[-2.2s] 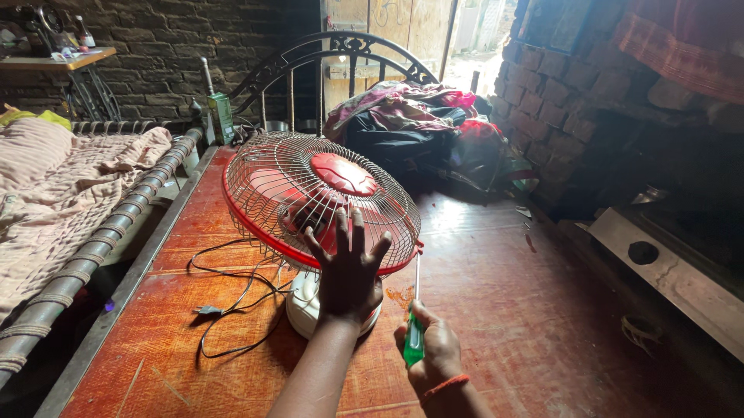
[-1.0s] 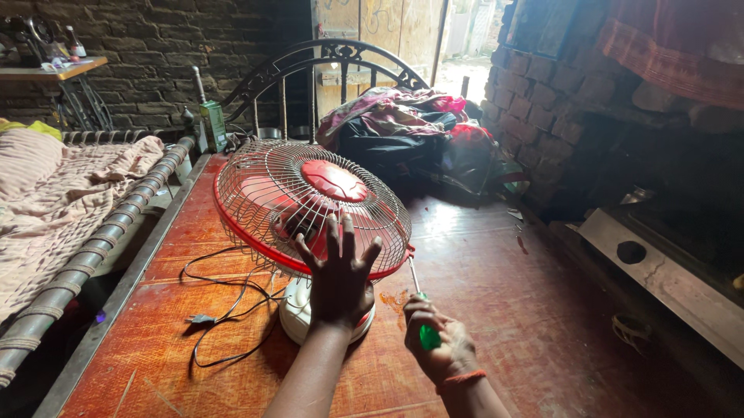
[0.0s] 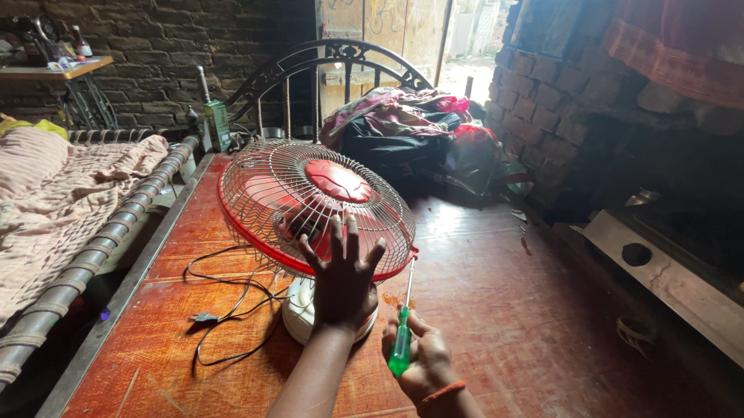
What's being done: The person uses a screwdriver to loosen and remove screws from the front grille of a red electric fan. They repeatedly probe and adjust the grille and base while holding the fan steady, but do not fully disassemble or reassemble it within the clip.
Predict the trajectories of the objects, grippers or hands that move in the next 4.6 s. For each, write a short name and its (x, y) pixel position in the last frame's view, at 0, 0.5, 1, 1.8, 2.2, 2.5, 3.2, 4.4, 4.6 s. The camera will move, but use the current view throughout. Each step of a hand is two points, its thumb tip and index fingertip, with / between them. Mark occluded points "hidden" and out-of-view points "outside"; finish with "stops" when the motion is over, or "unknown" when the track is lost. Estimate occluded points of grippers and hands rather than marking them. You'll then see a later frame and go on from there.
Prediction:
green-handled screwdriver: (403, 317) (429, 300) (416, 318) (415, 315) (428, 308) (425, 312) (438, 305) (431, 301) (413, 314)
left hand: (368, 280)/(379, 238) (370, 278)/(379, 237) (368, 278)/(380, 238) (368, 279)/(378, 239) (369, 278)/(379, 239) (371, 281)/(378, 239) (377, 278)/(375, 276) stops
right hand: (412, 311)/(402, 309) (431, 296)/(427, 288) (415, 311)/(411, 319) (421, 306)/(412, 308) (438, 299)/(420, 299) (427, 296)/(416, 303) (443, 303)/(429, 287) (438, 300)/(421, 289) (415, 307)/(405, 309)

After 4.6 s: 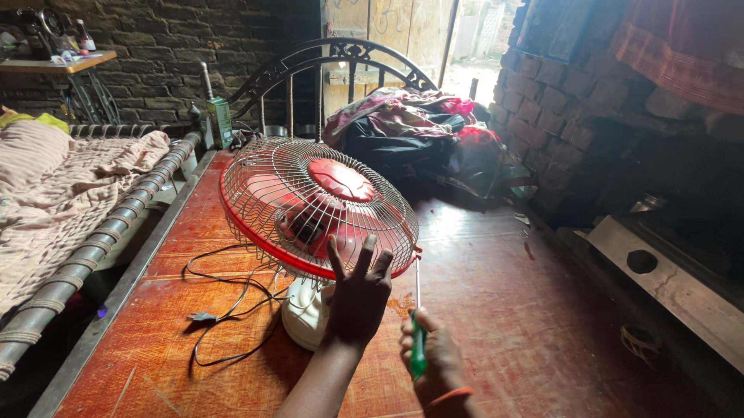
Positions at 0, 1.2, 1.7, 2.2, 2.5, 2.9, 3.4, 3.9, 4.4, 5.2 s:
green-handled screwdriver: (417, 318) (418, 316) (412, 319) (411, 323) (414, 320) (411, 321) (416, 318) (420, 318) (416, 324) (434, 319)
right hand: (419, 311)/(410, 313) (424, 315)/(401, 311) (413, 304)/(406, 319) (416, 312)/(404, 324) (423, 313)/(400, 315) (414, 310)/(408, 321) (423, 301)/(407, 311) (430, 303)/(413, 309) (411, 306)/(413, 314) (429, 335)/(439, 329)

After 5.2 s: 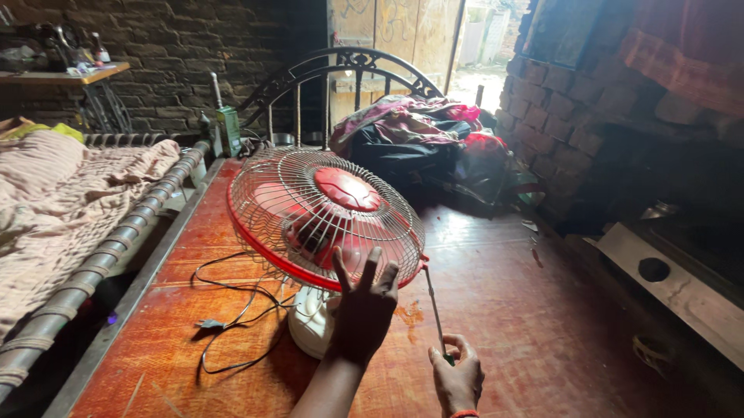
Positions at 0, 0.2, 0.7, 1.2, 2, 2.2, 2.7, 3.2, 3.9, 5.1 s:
green-handled screwdriver: (439, 331) (472, 340) (446, 296) (437, 298) (437, 294) (437, 298) (415, 353) (409, 355) (409, 354) (416, 349)
left hand: (385, 284)/(390, 277) (379, 295)/(383, 294) (380, 298)/(381, 300) (390, 290)/(377, 296) (388, 293)/(378, 297) (388, 292)/(376, 300) (395, 298)/(374, 302) (394, 300)/(372, 304) (393, 299)/(373, 300) (395, 298)/(375, 296)
right hand: (435, 348)/(445, 341) (448, 345)/(452, 346) (432, 279)/(430, 279) (424, 277)/(421, 280) (421, 276)/(421, 279) (425, 282)/(423, 286) (406, 345)/(402, 355) (413, 338)/(403, 348) (414, 336)/(404, 344) (415, 323)/(416, 331)

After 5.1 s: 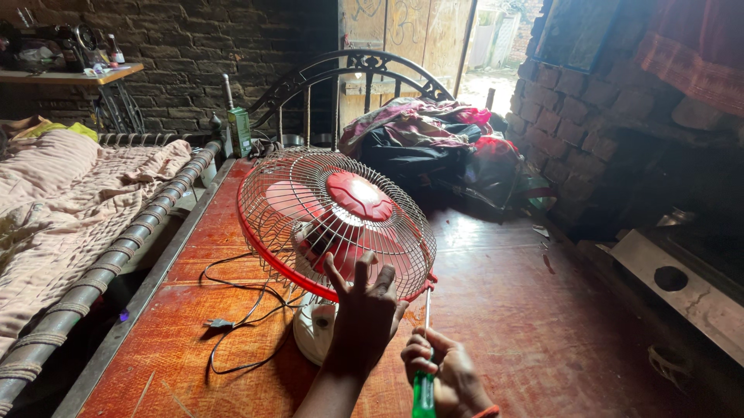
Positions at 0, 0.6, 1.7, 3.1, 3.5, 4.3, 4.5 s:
green-handled screwdriver: (425, 354) (413, 348) (431, 337) (418, 356) stops
right hand: (425, 328)/(425, 337) (408, 321)/(410, 330) (443, 330)/(416, 317) (421, 346)/(413, 337) stops

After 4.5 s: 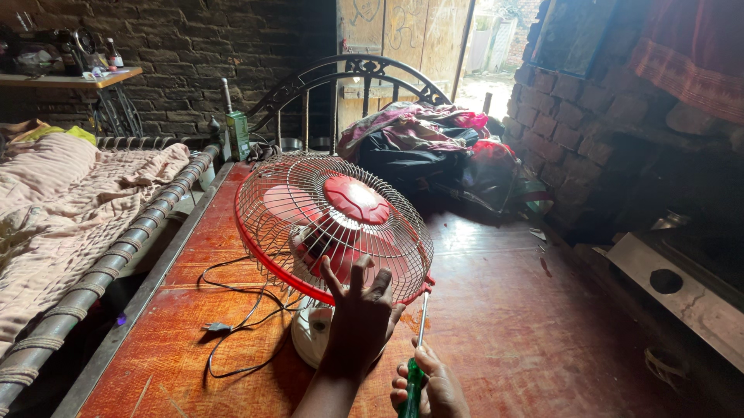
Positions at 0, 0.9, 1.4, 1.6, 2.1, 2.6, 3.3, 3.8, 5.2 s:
right hand: (421, 349)/(414, 338) (420, 349)/(413, 340) (419, 352)/(414, 340) (420, 352)/(414, 342) (420, 353)/(414, 342) (422, 352)/(414, 342) (420, 351)/(402, 353) (411, 359)/(409, 356) (401, 350)/(413, 364)

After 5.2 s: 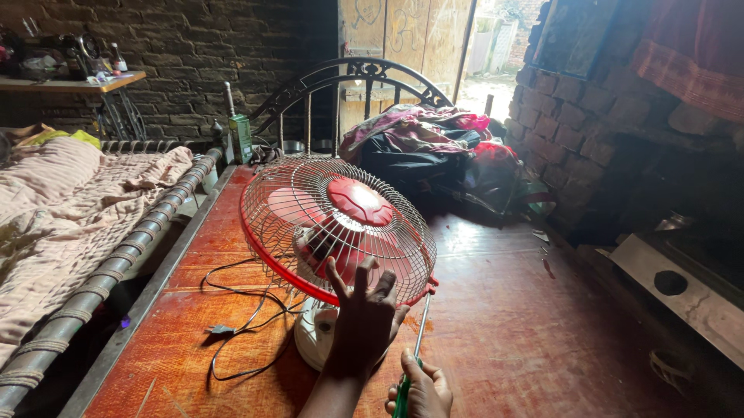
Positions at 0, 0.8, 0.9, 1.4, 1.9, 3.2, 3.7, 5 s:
green-handled screwdriver: (413, 362) (415, 358) (416, 359) (415, 362) (429, 353) (418, 356) (421, 357) (429, 361)
right hand: (404, 351)/(416, 366) (423, 361)/(412, 348) (422, 359)/(412, 346) (403, 364)/(415, 359) (439, 352)/(418, 341) (427, 351)/(413, 358) (433, 350)/(412, 362) (433, 344)/(419, 366)

